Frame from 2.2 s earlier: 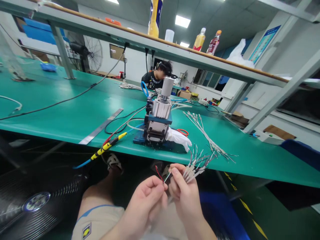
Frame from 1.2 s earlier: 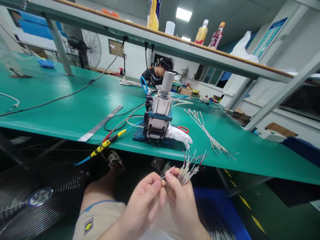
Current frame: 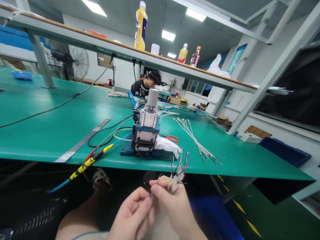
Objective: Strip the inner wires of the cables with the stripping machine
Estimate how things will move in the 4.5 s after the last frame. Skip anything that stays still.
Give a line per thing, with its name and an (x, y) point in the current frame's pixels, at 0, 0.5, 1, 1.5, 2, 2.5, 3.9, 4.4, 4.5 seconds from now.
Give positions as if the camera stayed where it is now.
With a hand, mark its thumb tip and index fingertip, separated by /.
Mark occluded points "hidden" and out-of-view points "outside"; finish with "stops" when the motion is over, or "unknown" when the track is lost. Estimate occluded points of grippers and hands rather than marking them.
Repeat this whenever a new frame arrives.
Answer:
bundle of grey cables with coloured inner wires: (174, 183) (181, 187) (191, 188) (186, 183) (171, 182) (170, 179) stops
single grey cable with coloured inner wires: (151, 195) (156, 191) (161, 187) (156, 183) (149, 193) (149, 192) (152, 195) (150, 188) (150, 188)
left hand: (152, 194)/(151, 208) (157, 200)/(155, 208) (168, 189)/(165, 188) (155, 176)/(154, 184) (157, 203)/(157, 188) (149, 190)/(150, 200) (154, 192)/(151, 208) (154, 186)/(153, 201) (155, 185)/(154, 200)
right hand: (151, 187)/(154, 189) (154, 185)/(154, 196) (166, 183)/(163, 192) (164, 178)/(160, 184) (152, 181)/(152, 196) (153, 179)/(151, 188) (154, 178)/(160, 189) (151, 180)/(153, 185) (151, 180)/(152, 186)

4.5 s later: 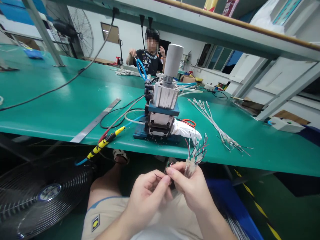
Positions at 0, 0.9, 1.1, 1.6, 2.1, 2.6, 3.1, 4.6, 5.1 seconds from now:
bundle of grey cables with coloured inner wires: (190, 168) (189, 166) (189, 166) (188, 166) (189, 166) (192, 165) (192, 162) (185, 161) (190, 165)
left hand: (173, 175)/(170, 188) (168, 173)/(169, 181) (166, 173)/(169, 180) (169, 172)/(168, 183) (170, 178)/(168, 188) (164, 174)/(161, 186) (169, 172)/(168, 185) (168, 171)/(166, 181) unknown
right hand: (167, 169)/(168, 174) (166, 165)/(166, 172) (166, 164)/(166, 172) (166, 165)/(165, 171) (165, 168)/(166, 171) (170, 169)/(172, 173) (171, 161)/(176, 171) (165, 165)/(161, 164) (171, 168)/(173, 176)

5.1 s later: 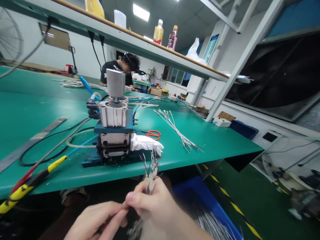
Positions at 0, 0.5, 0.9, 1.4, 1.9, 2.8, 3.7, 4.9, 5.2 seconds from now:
bundle of grey cables with coloured inner wires: (150, 184) (150, 178) (150, 179) (148, 179) (149, 183) (148, 188) (150, 191) (149, 192) (146, 195)
single grey cable with coloured inner wires: (126, 208) (128, 200) (124, 200) (124, 199) (110, 176) (107, 174) (113, 209) (120, 211) (114, 220)
right hand: (126, 196)/(133, 204) (129, 186)/(132, 198) (127, 188)/(132, 196) (126, 184)/(131, 191) (129, 186)/(131, 192) (126, 192)/(128, 200) (124, 196)/(124, 195) (119, 204)/(121, 206) (116, 212)/(115, 210)

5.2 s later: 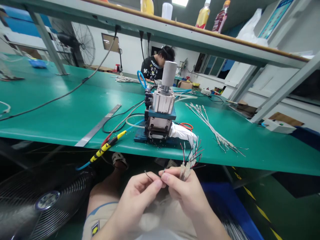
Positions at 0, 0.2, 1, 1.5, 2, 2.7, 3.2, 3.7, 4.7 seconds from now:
bundle of grey cables with coloured inner wires: (186, 171) (185, 171) (188, 168) (188, 165) (191, 163) (187, 162) stops
single grey cable with coloured inner wires: (160, 180) (160, 180) (162, 170) (163, 177) (165, 179) (167, 178) (164, 174) stops
left hand: (162, 179)/(163, 189) (160, 179)/(162, 190) (162, 175)/(167, 165) (167, 177)/(170, 172) (170, 182)/(173, 176) (172, 175)/(172, 187) (166, 172)/(164, 180) (166, 172)/(166, 180) (165, 169)/(167, 175)
right hand: (163, 174)/(160, 174) (162, 178)/(160, 175) (166, 167)/(164, 166) (166, 165)/(167, 173) (170, 163)/(170, 169) (166, 165)/(167, 171) (166, 162)/(164, 166) (165, 167)/(164, 169) (167, 164)/(166, 169)

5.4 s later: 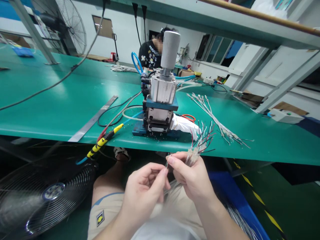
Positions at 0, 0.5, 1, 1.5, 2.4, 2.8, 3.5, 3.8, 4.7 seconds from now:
bundle of grey cables with coloured inner wires: (193, 157) (191, 157) (196, 157) (191, 149) (196, 139) (196, 142) (195, 143) (188, 152) (185, 148)
single grey cable with coloured inner wires: (166, 169) (165, 167) (167, 169) (167, 167) (155, 146) (153, 139) (153, 140) (160, 155) (163, 153)
left hand: (168, 168)/(168, 175) (169, 166)/(167, 173) (168, 167)/(169, 171) (167, 167)/(170, 176) (156, 136)/(160, 142) (154, 127)/(155, 133) (156, 130)/(158, 137) (160, 153)/(166, 159) (164, 153)/(170, 154)
right hand: (168, 157)/(168, 162) (166, 159)/(166, 162) (172, 153)/(172, 160) (171, 150)/(173, 159) (176, 135)/(176, 130) (179, 136)/(178, 137) (177, 139)/(175, 140) (164, 151)/(163, 150) (164, 147)/(166, 152)

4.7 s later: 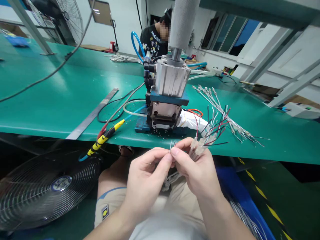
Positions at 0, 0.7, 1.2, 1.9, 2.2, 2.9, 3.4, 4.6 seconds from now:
bundle of grey cables with coloured inner wires: (197, 149) (202, 148) (201, 145) (195, 143) (193, 142) (192, 143) (191, 140) (194, 143)
single grey cable with coloured inner wires: (170, 155) (171, 154) (171, 155) (167, 154) (168, 151) (168, 153) (168, 152) (154, 137)
left hand: (171, 155)/(178, 156) (173, 156)/(177, 163) (171, 154)/(172, 159) (169, 154)/(168, 161) (169, 149)/(165, 158) (169, 150)/(166, 159) (171, 150)/(171, 160) (160, 124)/(159, 130)
right hand: (171, 148)/(174, 154) (172, 148)/(173, 153) (173, 143)/(177, 154) (170, 142)/(173, 151) (170, 140)/(173, 148) (169, 146)/(171, 150) (168, 141)/(171, 149) (174, 140)/(171, 144)

